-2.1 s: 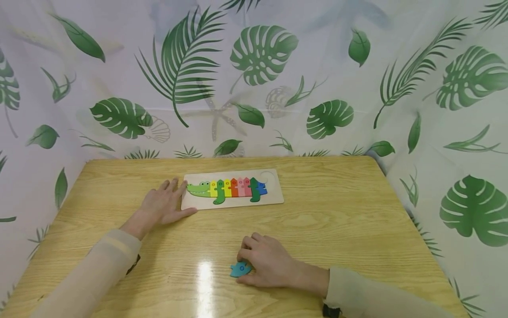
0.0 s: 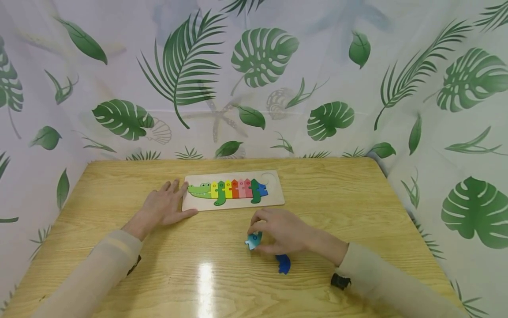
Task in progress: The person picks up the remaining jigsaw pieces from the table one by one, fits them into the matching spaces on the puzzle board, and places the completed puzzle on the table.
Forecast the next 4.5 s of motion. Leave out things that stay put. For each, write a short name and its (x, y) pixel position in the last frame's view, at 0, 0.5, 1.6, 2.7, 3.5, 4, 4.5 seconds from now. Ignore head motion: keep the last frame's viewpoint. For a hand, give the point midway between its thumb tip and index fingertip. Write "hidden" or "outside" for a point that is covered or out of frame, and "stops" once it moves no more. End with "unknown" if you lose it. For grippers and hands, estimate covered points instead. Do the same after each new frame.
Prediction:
light blue puzzle piece: (254, 240) (258, 228) (270, 205) (275, 194) (275, 189) stops
right hand: (261, 237) (265, 223) (275, 204) (278, 192) (279, 188) stops

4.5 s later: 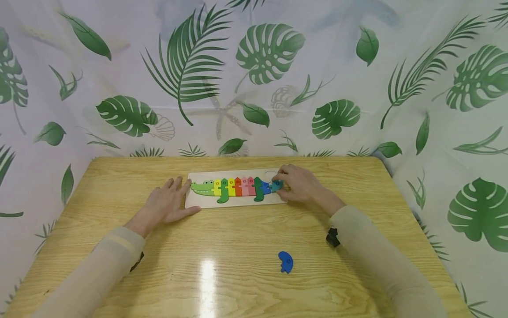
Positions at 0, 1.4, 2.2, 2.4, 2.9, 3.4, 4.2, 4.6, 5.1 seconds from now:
right hand: (281, 184) (280, 184) (280, 185) (280, 185) (280, 185) (281, 185) (282, 186) (283, 190) (285, 198)

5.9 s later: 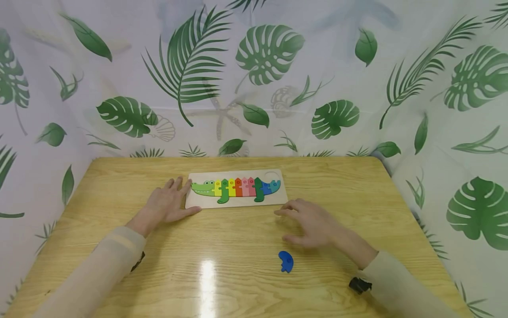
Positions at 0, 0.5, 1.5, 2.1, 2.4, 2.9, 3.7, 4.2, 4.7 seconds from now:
right hand: (284, 220) (286, 236) (288, 253) (288, 253) (288, 252) (287, 250) stops

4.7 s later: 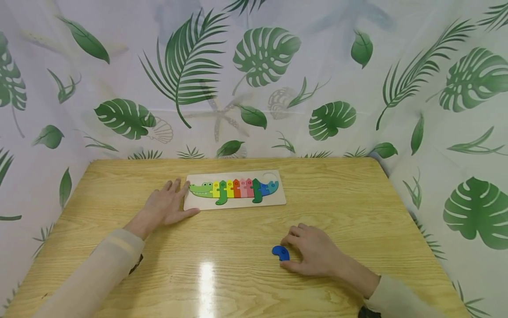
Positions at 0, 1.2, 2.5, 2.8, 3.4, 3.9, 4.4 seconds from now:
dark blue curved tail puzzle piece: (282, 253) (279, 252) (279, 248) (279, 245) (281, 234) (280, 221) (278, 212)
right hand: (286, 248) (281, 245) (280, 243) (281, 240) (283, 229) (283, 218) (282, 210)

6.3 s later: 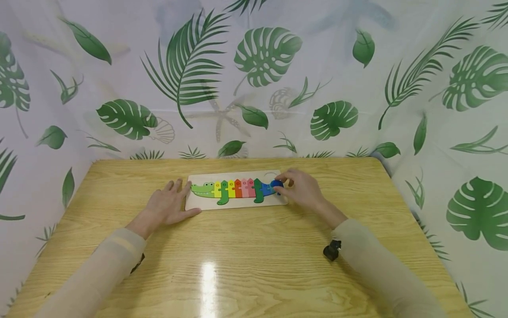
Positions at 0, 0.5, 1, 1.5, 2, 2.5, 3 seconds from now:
dark blue curved tail puzzle piece: (277, 184) (276, 177) (276, 175) (276, 173) stops
right hand: (280, 183) (279, 178) (280, 175) (280, 173) (279, 172) stops

